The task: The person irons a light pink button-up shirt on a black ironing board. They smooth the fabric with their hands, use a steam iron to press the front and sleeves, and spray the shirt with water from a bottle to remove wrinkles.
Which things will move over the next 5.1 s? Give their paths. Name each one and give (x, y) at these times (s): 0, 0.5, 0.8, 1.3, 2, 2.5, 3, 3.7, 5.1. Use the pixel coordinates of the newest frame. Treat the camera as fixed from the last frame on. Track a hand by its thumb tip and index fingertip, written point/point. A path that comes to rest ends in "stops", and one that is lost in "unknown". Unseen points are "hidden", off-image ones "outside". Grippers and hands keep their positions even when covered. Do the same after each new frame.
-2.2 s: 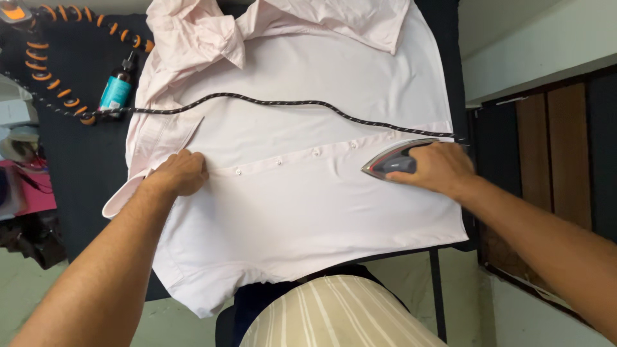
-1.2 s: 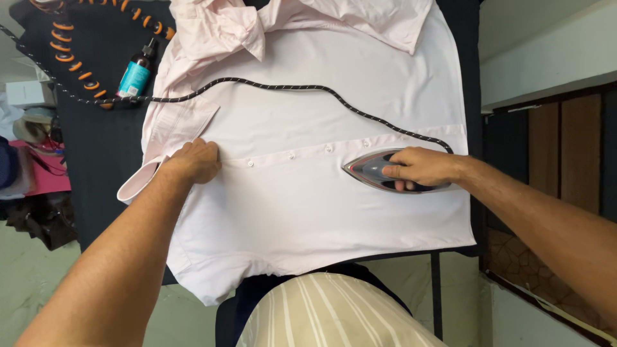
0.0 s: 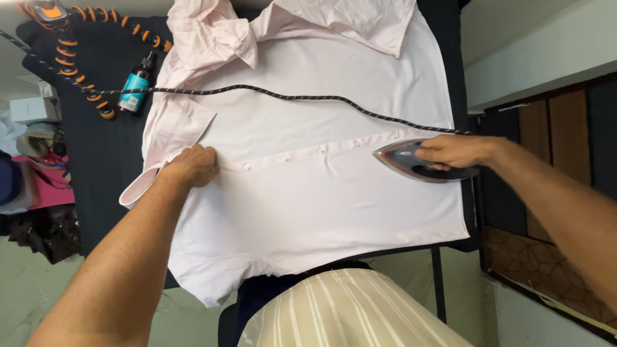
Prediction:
grey and red corded iron: (424, 160) (362, 193) (427, 173) (313, 209) (367, 168) (326, 161) (242, 148) (56, 169) (76, 169)
left hand: (218, 169)/(211, 162) (219, 166)/(213, 162) (224, 162)/(215, 155) (234, 255)/(211, 234) (181, 245)/(147, 231) (157, 224)/(128, 194) (91, 334)/(64, 329) (105, 308)/(104, 304) (222, 145)/(211, 125)
right hand: (417, 153)/(432, 167) (346, 198)/(362, 198) (415, 163)/(425, 174) (283, 215)/(306, 208) (370, 178)/(383, 166) unknown

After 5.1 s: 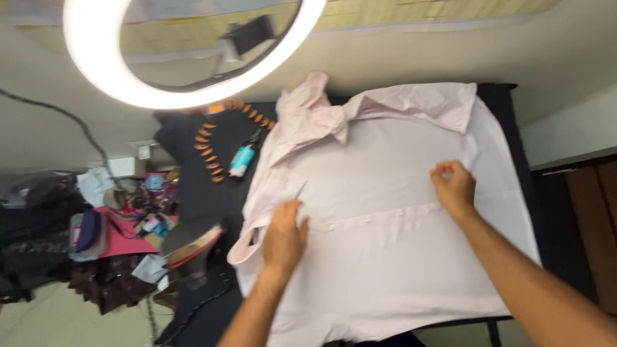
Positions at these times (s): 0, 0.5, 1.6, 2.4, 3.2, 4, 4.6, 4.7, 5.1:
light pink button-up shirt: (381, 212) (392, 197) (398, 185) (381, 196) (372, 206) (369, 211) (375, 207) stops
left hand: (306, 224)/(299, 206) (296, 191)/(289, 174) (303, 155)/(303, 148) (319, 194)/(319, 195) (323, 196)/(325, 201) (325, 216)/(318, 227) (336, 213)/(326, 222) (364, 203)/(356, 210) (477, 146)/(483, 133)
right hand: (432, 170)/(439, 166) (471, 89)/(475, 86) (533, 132)/(527, 123) (470, 96)/(481, 88) (497, 177)/(503, 178) (495, 170)/(501, 173) (490, 169)/(491, 160) (481, 166)/(482, 153) (477, 169)/(495, 145)

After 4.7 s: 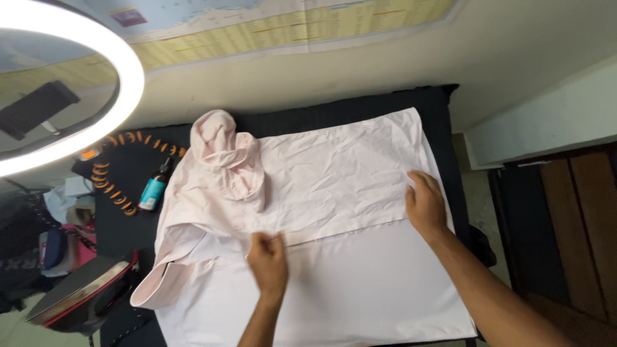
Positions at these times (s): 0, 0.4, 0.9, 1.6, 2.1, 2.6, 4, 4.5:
left hand: (280, 233)/(272, 241) (403, 167)/(411, 153) (426, 152)/(427, 119) (320, 211)/(311, 180) (245, 208)/(205, 192) (192, 131)/(162, 127) (291, 194)/(269, 170) (291, 195)/(270, 169)
right hand: (410, 187)/(412, 173) (406, 190)/(425, 165) (401, 187)/(432, 164) (393, 183)/(424, 157) (385, 177)/(412, 151) (387, 178)/(413, 151) (338, 163)/(344, 129) (364, 161)/(372, 128)

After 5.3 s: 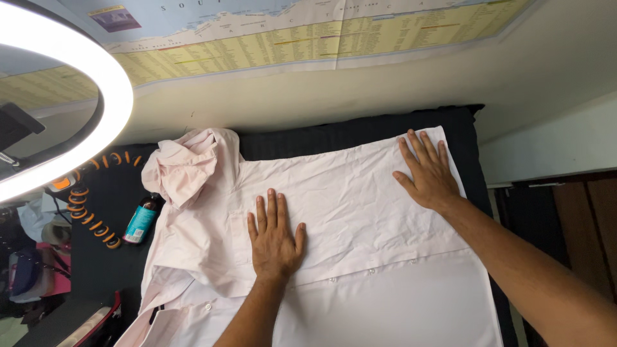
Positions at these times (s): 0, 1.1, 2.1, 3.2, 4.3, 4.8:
dark spray bottle with teal label: (141, 222) (141, 222) (174, 263) (451, 229) (468, 224) (470, 217)
right hand: (395, 174)/(402, 140) (378, 194)/(390, 159) (171, 238)/(168, 235) (433, 223)/(452, 191) (450, 221)/(471, 190) (451, 213)/(470, 184)

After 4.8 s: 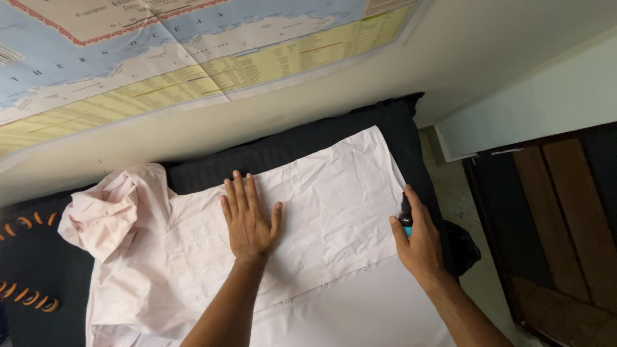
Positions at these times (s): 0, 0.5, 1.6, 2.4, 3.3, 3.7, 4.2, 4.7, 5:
dark spray bottle with teal label: (407, 222) (407, 213) (401, 264) (301, 293) (225, 280) (236, 298) (245, 234) (375, 227) (309, 299)
left hand: (279, 201)/(246, 174) (273, 223)/(255, 200) (255, 322)/(240, 299) (262, 328)/(246, 299) (263, 330)/(247, 300) (261, 327)/(246, 301) (257, 329)/(245, 302) stops
right hand: (390, 219)/(405, 187) (394, 211)/(408, 180) (389, 254)/(404, 231) (296, 282)/(297, 256) (222, 281)/(216, 253) (230, 295)/(218, 271) (240, 230)/(238, 204) (362, 220)/(372, 198) (308, 287)/(311, 262)

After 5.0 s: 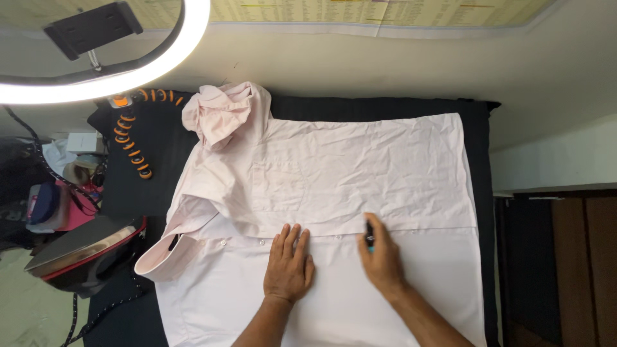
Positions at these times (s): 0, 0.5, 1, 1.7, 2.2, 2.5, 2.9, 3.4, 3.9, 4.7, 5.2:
grey and red corded iron: (89, 254) (89, 254) (89, 254) (89, 254) (81, 266) (170, 307) (329, 267) (336, 217) (337, 192) (390, 179) (428, 157)
dark spray bottle with teal label: (370, 240) (340, 236) (406, 203) outside outside (46, 247) (148, 179) stops
left hand: (308, 258)/(305, 230) (292, 283)/(286, 260) outside/(197, 337) outside/(118, 346) outside (51, 252)/(25, 241) (156, 183)/(140, 172) (156, 188)/(128, 172) (279, 169)/(284, 143) (285, 201)/(299, 140) (280, 195)/(295, 136)
right hand: (366, 233)/(377, 212) (337, 237)/(345, 213) (387, 205)/(407, 186) (112, 322)/(132, 283) (67, 294)/(81, 288) (180, 306)/(185, 327) (349, 252)/(345, 265) (354, 190)/(353, 199) (356, 165)/(351, 177) (410, 157)/(408, 165) (446, 129)/(445, 135)

